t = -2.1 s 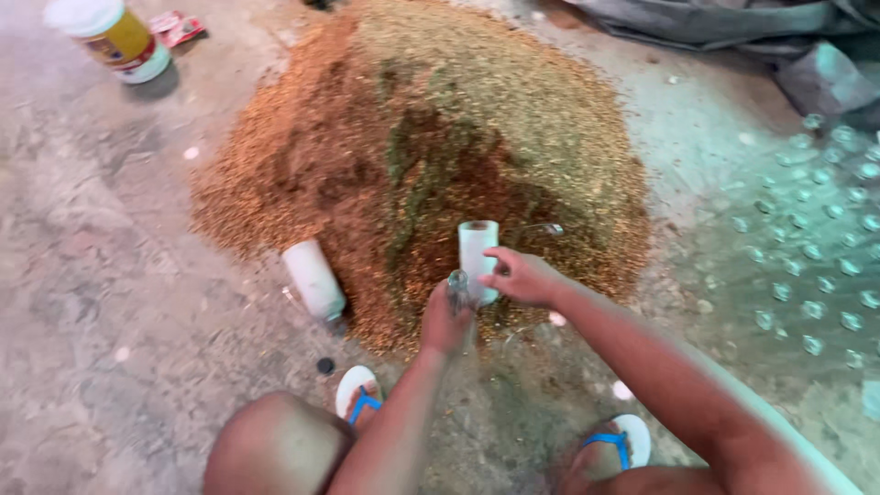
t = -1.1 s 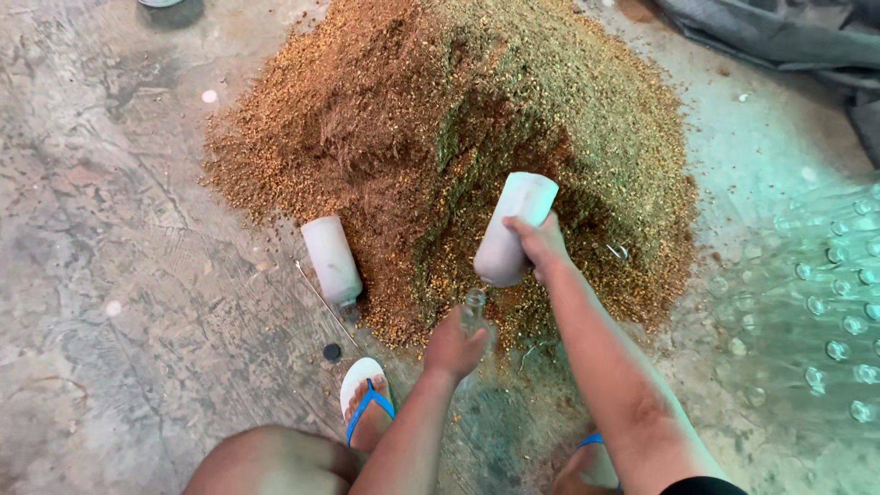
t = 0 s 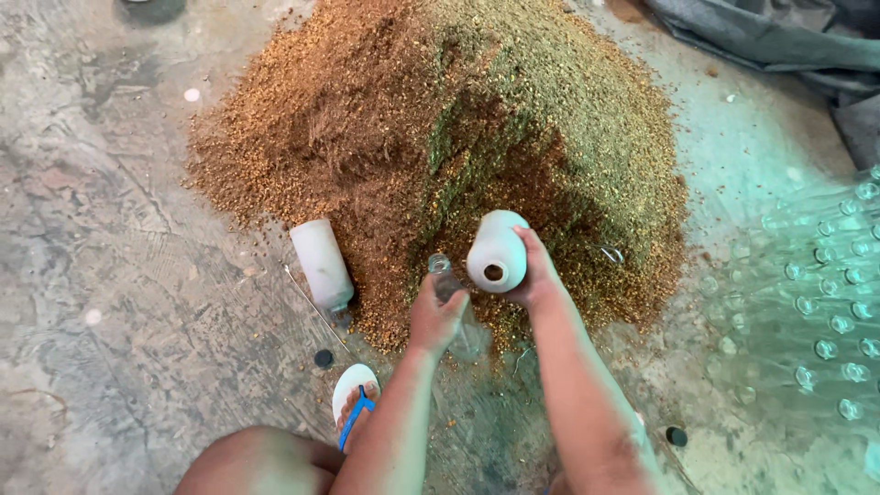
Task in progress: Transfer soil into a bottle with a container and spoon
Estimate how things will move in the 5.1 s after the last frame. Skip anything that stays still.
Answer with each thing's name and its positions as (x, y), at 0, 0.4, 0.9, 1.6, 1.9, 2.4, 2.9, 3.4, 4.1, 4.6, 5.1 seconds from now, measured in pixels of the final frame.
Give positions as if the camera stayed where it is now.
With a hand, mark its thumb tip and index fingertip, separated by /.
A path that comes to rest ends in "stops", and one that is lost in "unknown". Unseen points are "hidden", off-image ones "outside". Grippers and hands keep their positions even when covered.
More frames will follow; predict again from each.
clear glass bottle: (454, 302) (463, 306) (445, 298) (464, 303) (464, 291) (503, 315) (567, 345) (490, 317) (461, 312) (472, 353) (484, 462)
white plastic cut-bottle funnel: (498, 252) (496, 257) (507, 267) (534, 319) (514, 261) (563, 287) (648, 370) (566, 263) (526, 229) (520, 244) (512, 339)
thin metal spoon rod with looped end: (612, 254) (612, 254) (612, 254) (612, 254) (587, 189) (578, 164) stops
left hand: (471, 295)/(461, 284) (481, 305)/(474, 292) (471, 302)/(450, 289) (483, 310)/(476, 298) (482, 298)/(476, 292) (521, 327)/(506, 305) (590, 349)/(571, 329) (511, 318)/(494, 307) (480, 319)/(466, 303) (495, 343)/(482, 327) (522, 425)/(508, 404)
right hand: (517, 225)/(494, 243) (507, 242)/(495, 249) (513, 246)/(519, 250) (523, 303)/(572, 330) (506, 245)/(549, 266) (553, 278)/(604, 273) (640, 352)/(676, 364) (559, 250)/(601, 263) (543, 204)/(529, 218) (494, 248)/(558, 193) (489, 340)/(542, 302)

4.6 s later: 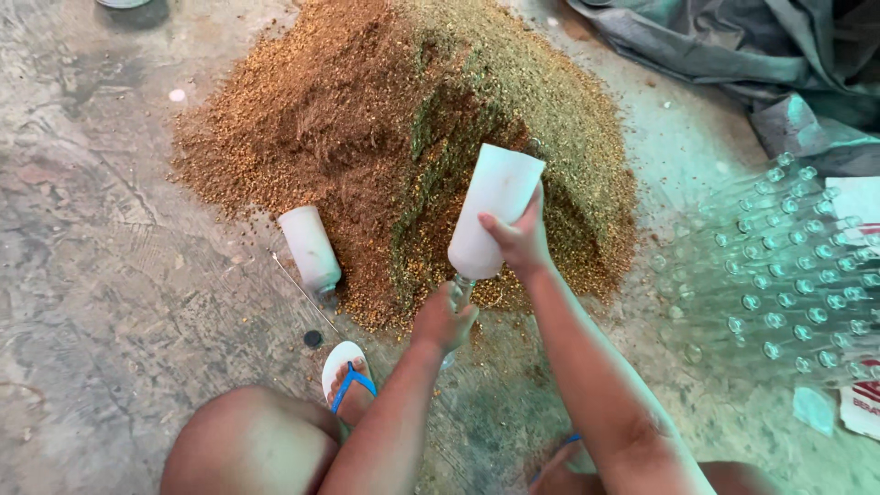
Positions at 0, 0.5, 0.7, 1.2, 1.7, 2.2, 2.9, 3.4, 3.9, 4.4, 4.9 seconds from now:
clear glass bottle: (454, 319) (468, 428) (465, 467) (439, 389) (454, 299) (466, 418) (457, 350) (464, 306) (465, 392) (458, 357) (453, 312)
white plastic cut-bottle funnel: (494, 210) (489, 311) (476, 365) (453, 278) (473, 212) (468, 315) (461, 241) (490, 219) (476, 286) (458, 248) (481, 235)
left hand: (474, 307)/(462, 297) (500, 390)/(487, 374) (484, 438)/(479, 429) (441, 363)/(436, 368) (462, 280)/(453, 279) (464, 404)/(457, 405) (465, 327)/(456, 323) (469, 292)/(462, 278) (458, 363)/(459, 365) (449, 322)/(449, 328) (457, 297)/(453, 286)
right hand: (472, 211)/(523, 168) (468, 312)/(514, 277) (458, 362)/(499, 330) (435, 276)/(478, 251) (448, 229)/(511, 190) (453, 315)/(490, 288) (442, 248)/(486, 224) (464, 245)/(525, 198) (458, 291)/(505, 257) (442, 246)/(475, 225) (457, 260)/(488, 215)

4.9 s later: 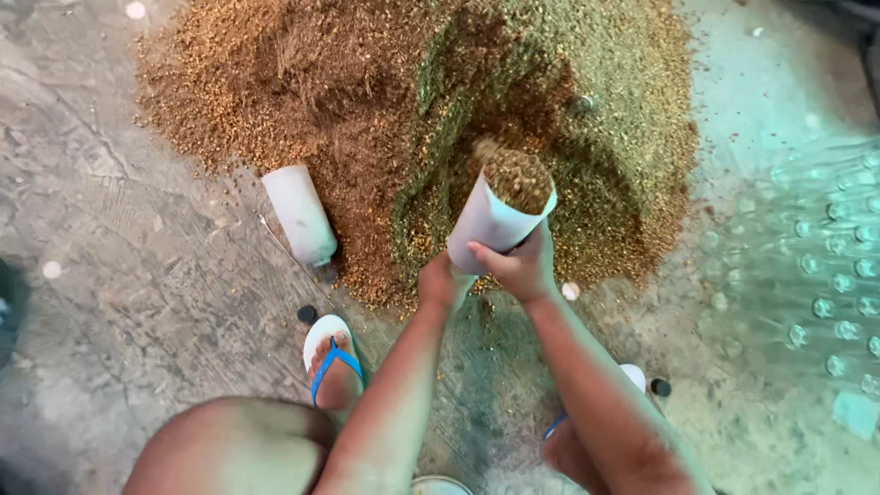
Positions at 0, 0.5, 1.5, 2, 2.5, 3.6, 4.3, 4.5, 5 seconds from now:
clear glass bottle: (462, 292) hidden hidden hidden hidden hidden (489, 304) (489, 304) hidden
white plastic cut-bottle funnel: (499, 217) (501, 285) (504, 229) (504, 229) (505, 228) (518, 231) (511, 231) (504, 234) (516, 235)
thin metal spoon rod with looped end: (588, 103) (588, 103) (588, 103) (571, 92) outside (579, 223) (600, 215) (588, 248) (592, 230)
left hand: (468, 276)/(464, 261) (476, 318)/(483, 306) (539, 279)/(474, 173) (539, 265)/(484, 200) (529, 274)/(479, 183) (543, 271)/(494, 190) (536, 274)/(495, 200) (531, 283)/(493, 211) (546, 282)/(508, 206)
right hand: (468, 247)/(510, 192) (470, 322)/(503, 275) (501, 250)/(517, 199) (549, 91)/(545, 97) outside (548, 162)/(536, 175) (579, 151)/(569, 143) (561, 197)/(554, 193) (562, 178)/(558, 163)

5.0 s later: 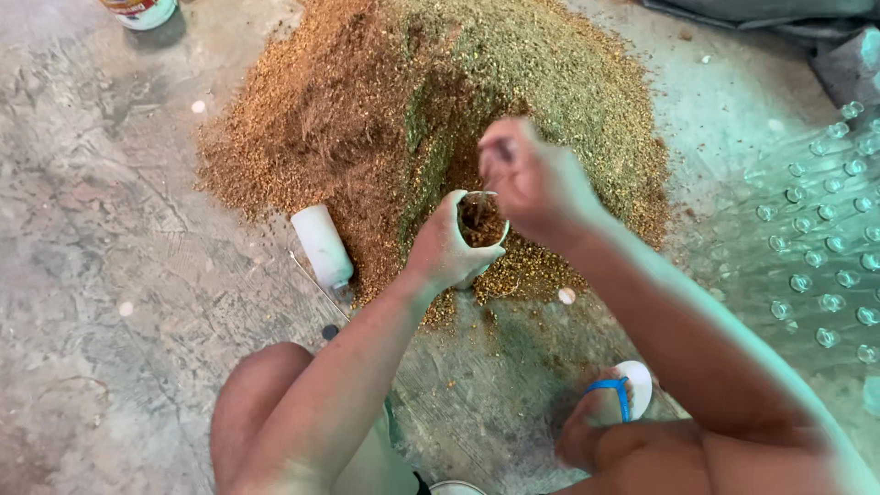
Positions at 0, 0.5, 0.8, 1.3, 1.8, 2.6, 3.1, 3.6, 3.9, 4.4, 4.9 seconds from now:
white plastic cut-bottle funnel: (480, 223) (462, 231) (479, 224) stops
thin metal spoon rod with looped end: (488, 179) (450, 207) (471, 200) (476, 212) (506, 203) (480, 206) (474, 207) (487, 197) (463, 222) (491, 191) (478, 205)
left hand: (504, 254)/(473, 204) (496, 255)/(477, 209) (493, 260)/(473, 206) (503, 263)/(482, 210) (494, 263)/(470, 205) (496, 259)/(476, 207) (498, 262)/(480, 213) (494, 259)/(474, 208) (490, 260)/(480, 224) (495, 263)/(473, 207) (490, 260)/(472, 211)
right hand: (485, 161)/(484, 153) (449, 207)/(451, 201) (478, 185)/(482, 176) (477, 198)/(479, 193) (526, 168)/(524, 171) (488, 191)/(486, 189) (468, 208)/(470, 197) (490, 174)/(495, 172) (466, 226)/(460, 218) (494, 166)/(495, 165) (485, 188)/(488, 186)

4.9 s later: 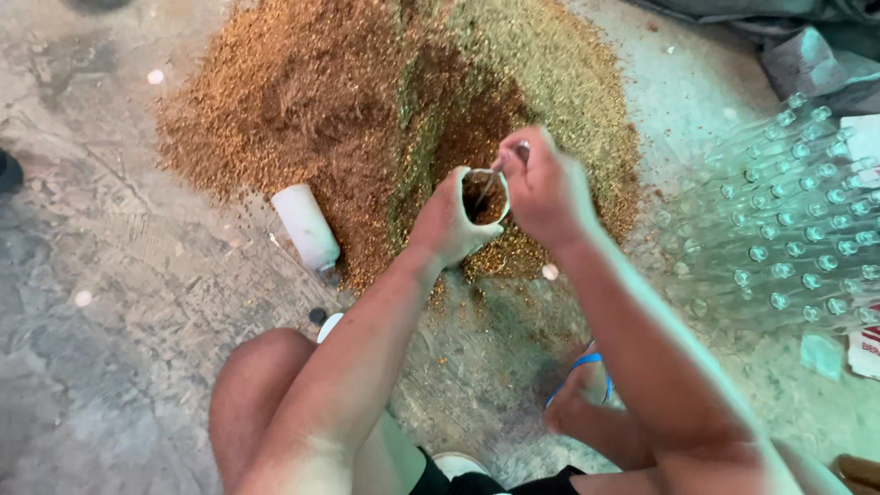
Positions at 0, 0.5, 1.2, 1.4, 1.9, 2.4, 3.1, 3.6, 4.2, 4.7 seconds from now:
thin metal spoon rod with looped end: (494, 176) (516, 181) (521, 169) (503, 173) (483, 185) (499, 171) (502, 180) (495, 170) (483, 182) (497, 184)
right hand: (502, 158)/(504, 157) (531, 156)/(534, 149) (548, 134)/(550, 127) (530, 136)/(520, 138) (467, 192)/(472, 186) (504, 147)/(507, 141) (507, 167)/(509, 162) (502, 163)/(506, 160) (481, 187)/(478, 182) (506, 164)/(503, 164)

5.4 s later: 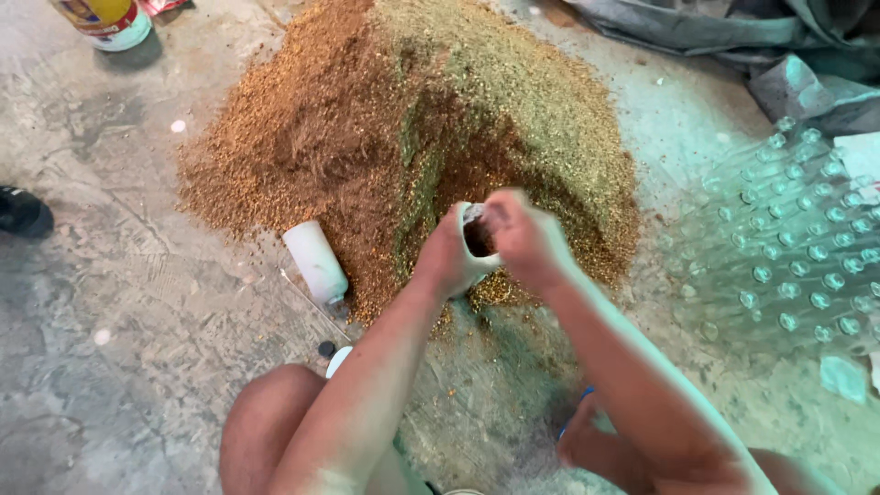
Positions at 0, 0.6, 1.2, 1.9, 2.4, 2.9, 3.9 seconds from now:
thin metal spoon rod with looped end: (491, 220) (502, 214) (502, 207) (501, 217) (489, 219) (502, 206) (503, 220)
right hand: (482, 224)/(482, 219) (516, 190)/(518, 185) (518, 174)/(521, 181) (507, 208)/(507, 203) (483, 226)/(486, 216) (514, 183)/(512, 182) (513, 200)/(518, 196)

